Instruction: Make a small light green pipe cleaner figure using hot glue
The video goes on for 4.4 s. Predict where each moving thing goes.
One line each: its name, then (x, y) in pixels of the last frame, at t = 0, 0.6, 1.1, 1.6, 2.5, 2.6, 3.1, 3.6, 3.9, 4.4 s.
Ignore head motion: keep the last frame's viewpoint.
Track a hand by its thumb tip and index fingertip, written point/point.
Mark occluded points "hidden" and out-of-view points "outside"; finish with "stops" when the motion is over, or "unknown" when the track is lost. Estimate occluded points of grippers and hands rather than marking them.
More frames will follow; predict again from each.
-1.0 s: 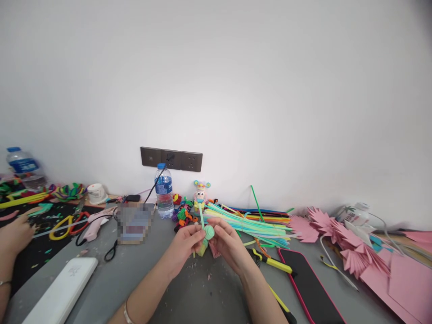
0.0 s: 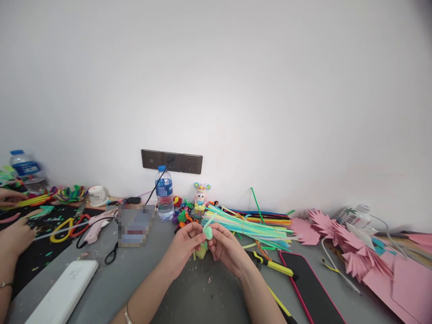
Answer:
light green pipe cleaner coil: (208, 233) (206, 235) (201, 231) (200, 229) (208, 239) (209, 241) (206, 240) (209, 245) (210, 246) (211, 242)
yellow and black pliers: (269, 273) (269, 273) (269, 273) (258, 273) (261, 280) (259, 280) (248, 276) (251, 283) (257, 288) (266, 296)
left hand: (207, 233)/(203, 233) (202, 230)/(198, 231) (198, 227)/(197, 227) (196, 226)/(194, 223) (205, 239)/(192, 239) (206, 241)/(193, 241) (211, 248)/(193, 242) (215, 254)/(195, 246) (217, 257)/(197, 250) (209, 242)/(202, 238)
right hand: (212, 230)/(210, 231) (217, 224)/(211, 224) (252, 266)/(253, 243) (262, 282)/(259, 239) (265, 297)/(246, 261) (262, 296)/(243, 263) (253, 287)/(241, 265) (258, 292)/(247, 271) (263, 296)/(251, 277) (264, 300)/(265, 287)

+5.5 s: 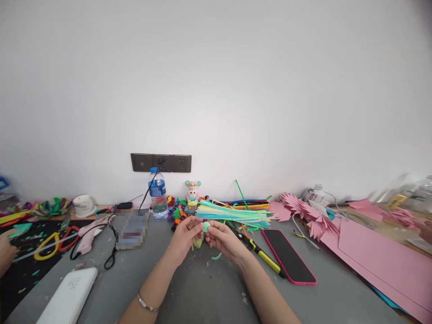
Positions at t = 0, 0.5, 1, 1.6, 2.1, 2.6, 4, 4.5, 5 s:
light green pipe cleaner coil: (206, 227) (210, 235) (211, 236) (210, 243) (211, 237) (206, 227) stops
left hand: (203, 225)/(201, 222) (209, 232)/(208, 238) (209, 234)/(208, 241) (210, 240)/(206, 249) (210, 238)/(208, 242) (206, 226)/(203, 232) (207, 228)/(208, 232) (207, 228)/(206, 220) (206, 227)/(206, 223)
right hand: (208, 227)/(207, 231) (211, 234)/(212, 240) (213, 236)/(213, 240) (212, 243)/(212, 245) (216, 231)/(212, 237) (206, 234)/(205, 223) (209, 230)/(208, 226) stops

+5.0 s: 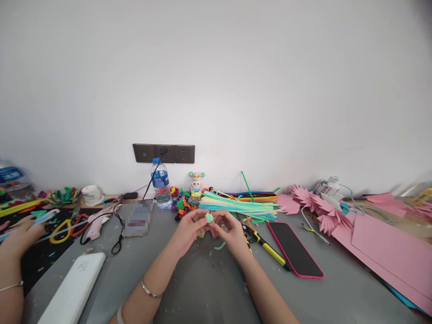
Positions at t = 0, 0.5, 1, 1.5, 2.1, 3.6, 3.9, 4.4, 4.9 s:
light green pipe cleaner coil: (209, 218) (211, 219) (216, 216) (219, 214) (215, 217) (214, 215) (213, 217) (208, 218) (208, 219)
green and yellow pipe cleaner roll: (201, 234) (201, 234) (201, 234) (201, 234) (202, 230) (205, 219) (194, 217) stops
left hand: (209, 219)/(209, 214) (210, 219)/(207, 213) (184, 202)/(176, 195) (196, 213)/(201, 214) (203, 233)/(198, 236) (208, 224)/(205, 221) (206, 220)/(203, 218) (209, 219)/(205, 223) (212, 220)/(207, 225)

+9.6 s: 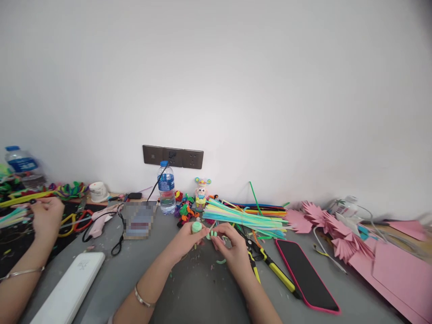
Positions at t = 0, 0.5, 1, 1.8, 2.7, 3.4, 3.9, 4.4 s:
left hand: (211, 227)/(207, 236) (209, 227)/(206, 234) (213, 231)/(208, 232) (206, 234)/(205, 237) (207, 233)/(207, 236) (211, 235)/(210, 236) (216, 238)/(214, 239) (209, 226)/(208, 226)

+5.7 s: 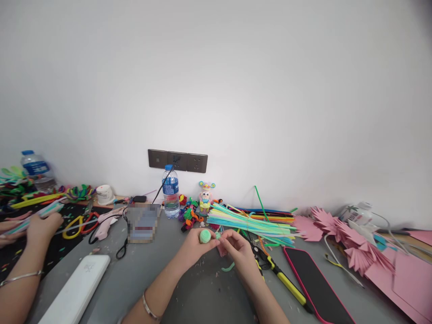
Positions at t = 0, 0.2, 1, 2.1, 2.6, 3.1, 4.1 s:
green and yellow pipe cleaner roll: (205, 236) (205, 236) (202, 232) (204, 236) (194, 224) (201, 232) hidden
left hand: (219, 241)/(215, 244) (222, 241)/(217, 247) (219, 235)/(217, 241) (221, 239)/(219, 244) (210, 223)/(203, 232) (219, 233)/(213, 239) (219, 248)/(223, 244)
right hand: (221, 237)/(222, 243) (223, 236)/(222, 241) (220, 240)/(220, 245) (224, 236)/(223, 237) (220, 246)/(218, 239) (221, 238)/(220, 246) (227, 232)/(225, 243)

